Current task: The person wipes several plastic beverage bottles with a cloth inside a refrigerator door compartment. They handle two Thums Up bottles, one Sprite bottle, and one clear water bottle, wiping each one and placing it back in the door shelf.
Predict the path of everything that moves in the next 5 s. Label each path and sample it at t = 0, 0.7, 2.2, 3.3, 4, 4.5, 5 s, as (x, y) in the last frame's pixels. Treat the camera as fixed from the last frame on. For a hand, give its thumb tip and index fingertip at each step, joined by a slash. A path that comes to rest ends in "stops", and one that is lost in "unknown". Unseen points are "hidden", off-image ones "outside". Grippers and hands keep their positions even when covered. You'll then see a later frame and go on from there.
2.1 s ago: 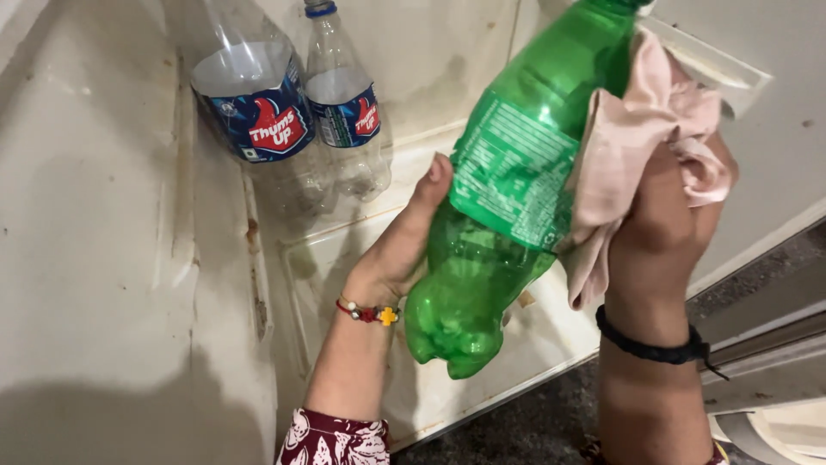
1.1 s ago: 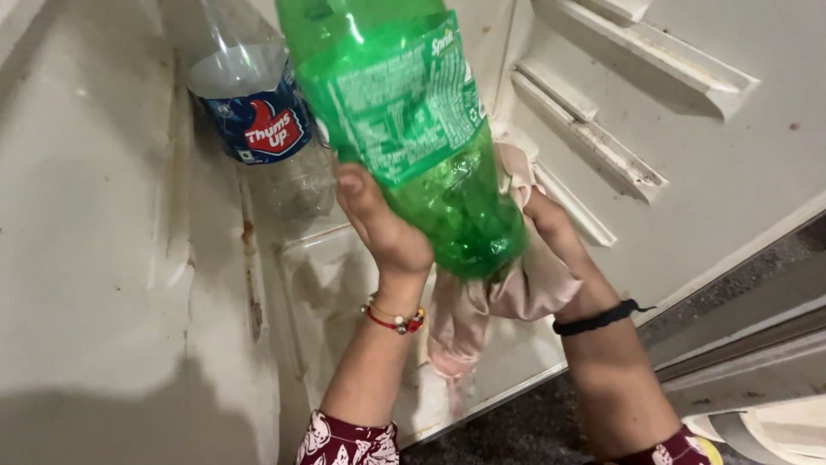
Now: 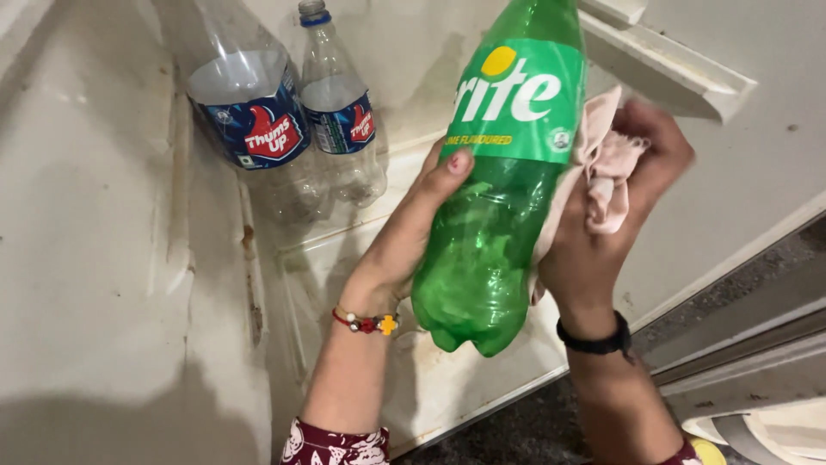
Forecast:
green Sprite bottle: (506, 149) (522, 174) (447, 132) (456, 146) (457, 148) (448, 136) (524, 170)
pink cloth: (596, 168) (621, 139) (500, 163) (505, 173) (506, 180) (504, 181) (630, 157)
left hand: (462, 151)/(487, 129) (500, 174)/(494, 150) (462, 158)/(412, 105) (461, 153)/(430, 130) (457, 152)/(440, 138) (449, 137)/(424, 113) (532, 187)/(500, 142)
right hand: (579, 166)/(621, 119) (615, 124)/(644, 98) (494, 157)/(507, 122) (500, 182)/(509, 139) (493, 191)/(498, 141) (495, 192)/(498, 133) (620, 152)/(643, 112)

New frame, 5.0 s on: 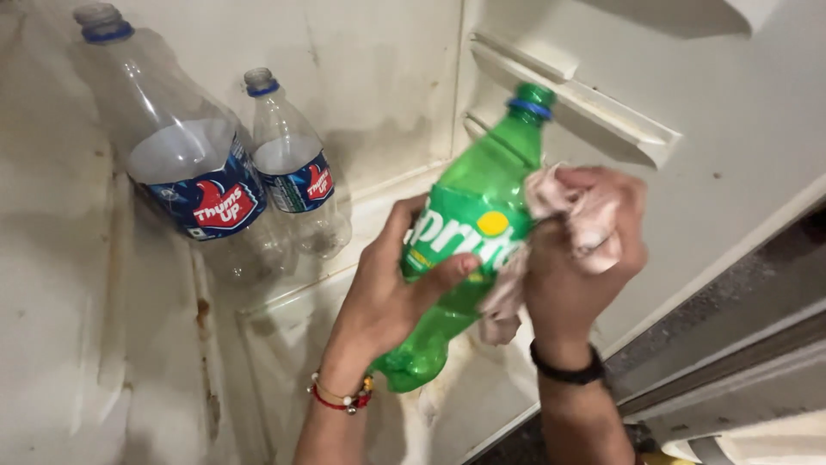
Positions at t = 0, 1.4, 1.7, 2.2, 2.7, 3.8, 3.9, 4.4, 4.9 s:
green Sprite bottle: (465, 239) (488, 248) (380, 191) (458, 226) (498, 254) (447, 188) (447, 198) (505, 267) (421, 201)
pink cloth: (561, 226) (605, 203) (421, 269) (543, 245) (614, 228) (537, 221) (543, 221) (624, 244) (517, 250)
left hand: (472, 260)/(441, 208) (476, 269)/(460, 209) (359, 209)/(353, 166) (447, 245)/(442, 188) (476, 299)/(460, 210) (468, 270)/(393, 140) (469, 274)/(403, 147) (464, 298)/(487, 236) (418, 240)/(400, 158)
right hand: (553, 220)/(569, 184) (573, 196)/(590, 156) (397, 311)/(397, 269) (513, 213)/(552, 166) (638, 194)/(625, 152) (516, 227)/(567, 176) (514, 216)/(560, 168) (623, 226)/(626, 219) (474, 266)/(502, 216)

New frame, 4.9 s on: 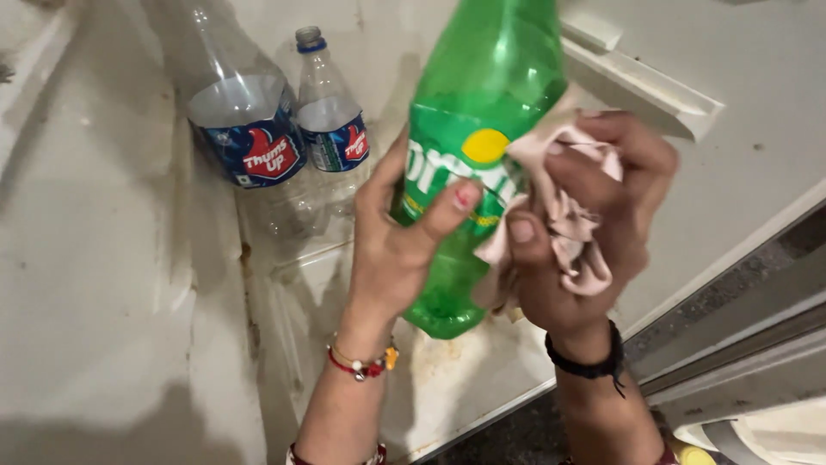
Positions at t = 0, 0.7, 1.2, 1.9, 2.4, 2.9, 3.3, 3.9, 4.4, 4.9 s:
green Sprite bottle: (475, 155) (407, 165) (479, 204) (440, 150) (437, 155) (434, 223) (482, 277) (458, 217) (460, 181) (499, 204)
pink cloth: (561, 200) (513, 260) (550, 224) (488, 205) (443, 233) (505, 184) (599, 202) (514, 301) (514, 269) (540, 233)
left hand: (473, 186)/(456, 118) (338, 146)/(417, 147) (439, 215)/(458, 157) (490, 205)/(430, 126) (465, 197)/(423, 140) (414, 167)/(429, 134) (466, 201)/(504, 166) (316, 182)/(381, 146) (320, 199)/(371, 151) (472, 233)/(454, 170)
right hand: (520, 214)/(550, 170) (501, 266)/(504, 213) (598, 177)/(600, 165) (456, 233)/(528, 168) (467, 233)/(498, 190) (501, 202)/(516, 161) (578, 172)/(607, 130) (531, 229)/(526, 205) (538, 232)/(558, 210) (571, 195)/(570, 169)

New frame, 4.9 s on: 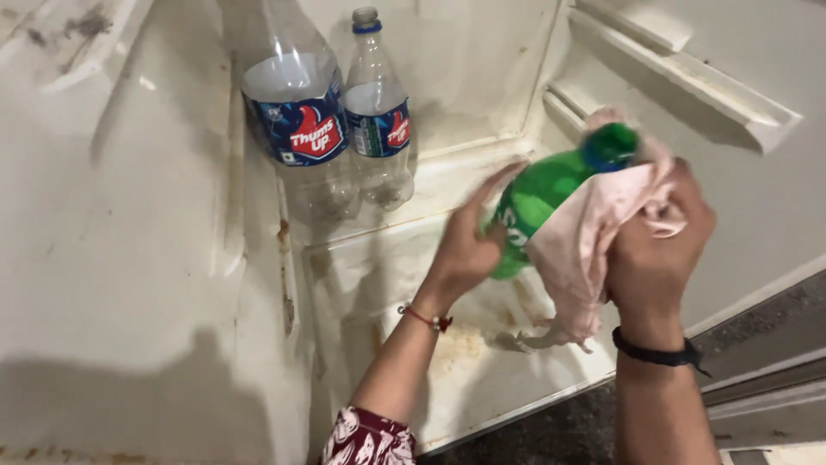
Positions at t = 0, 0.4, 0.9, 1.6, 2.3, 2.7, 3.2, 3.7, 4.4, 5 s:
green Sprite bottle: (542, 200) (498, 202) (516, 249) (529, 270) (424, 138) (486, 150) (449, 135) (496, 126) (440, 111) (444, 99)
pink cloth: (587, 232) (542, 242) (593, 232) (643, 198) (467, 261) (487, 251) (457, 215) (472, 204) (449, 227) (450, 223)
left hand: (510, 227)/(499, 162) (522, 213)/(491, 144) (544, 215)/(530, 165) (534, 237)/(538, 202) (468, 140)/(379, 92) (486, 166)/(431, 115) (421, 164)/(397, 146) (439, 160)/(429, 135) (434, 179)/(410, 147) (427, 171)/(415, 143)
right hand: (626, 195)/(626, 168) (560, 220)/(572, 194) (588, 197)/(611, 177) (637, 183)/(662, 167) (452, 265)/(484, 204) (465, 216)/(486, 188) (444, 177)/(457, 156) (462, 165)/(489, 147) (443, 198)/(463, 148) (444, 200)/(460, 144)

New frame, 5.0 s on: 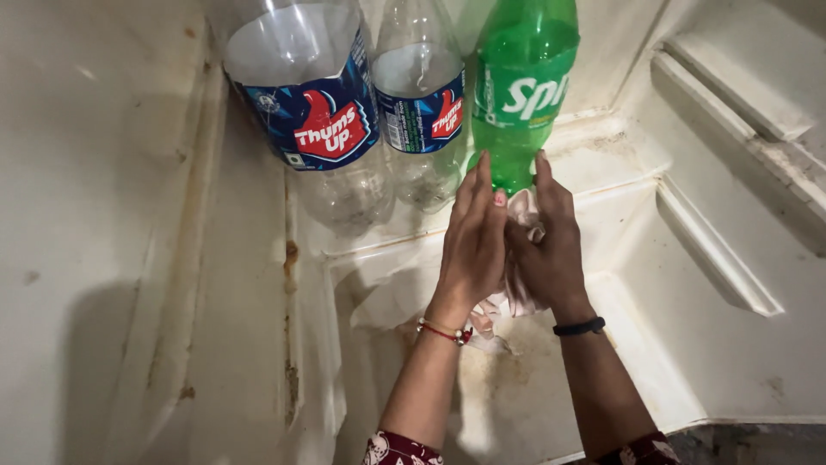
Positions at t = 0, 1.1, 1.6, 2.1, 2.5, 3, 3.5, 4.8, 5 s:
green Sprite bottle: (523, 84) (549, 109) stops
pink cloth: (519, 258) (615, 235) outside outside outside outside outside outside outside
left hand: (498, 196)/(481, 151) (621, 219)/(610, 185) outside outside outside outside outside outside outside
right hand: (512, 225)/(544, 153) (646, 227)/(658, 198) outside outside outside outside outside outside outside

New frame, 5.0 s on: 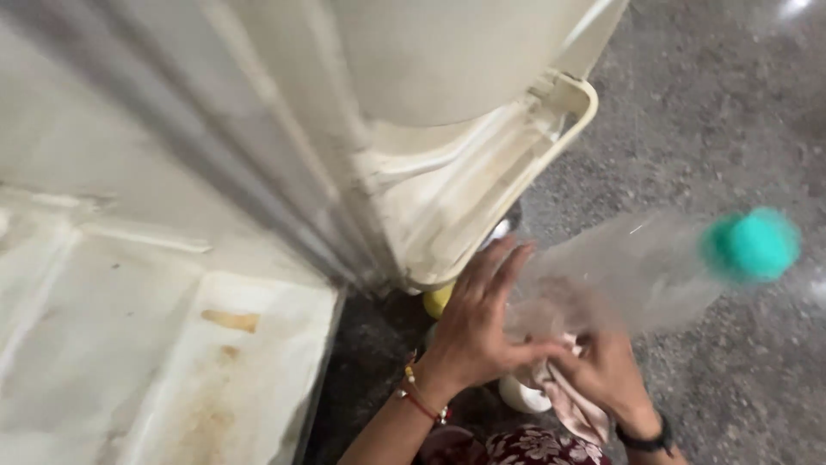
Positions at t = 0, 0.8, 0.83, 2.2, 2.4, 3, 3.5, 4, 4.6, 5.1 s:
pink cloth: (568, 394) outside outside outside outside outside outside outside outside outside
clear water bottle with teal cap: (626, 278) outside outside outside outside outside outside outside outside outside
left hand: (563, 355)/(526, 244) outside outside outside outside outside outside outside outside outside
right hand: (543, 346)/(556, 298) outside outside outside outside outside outside outside outside outside

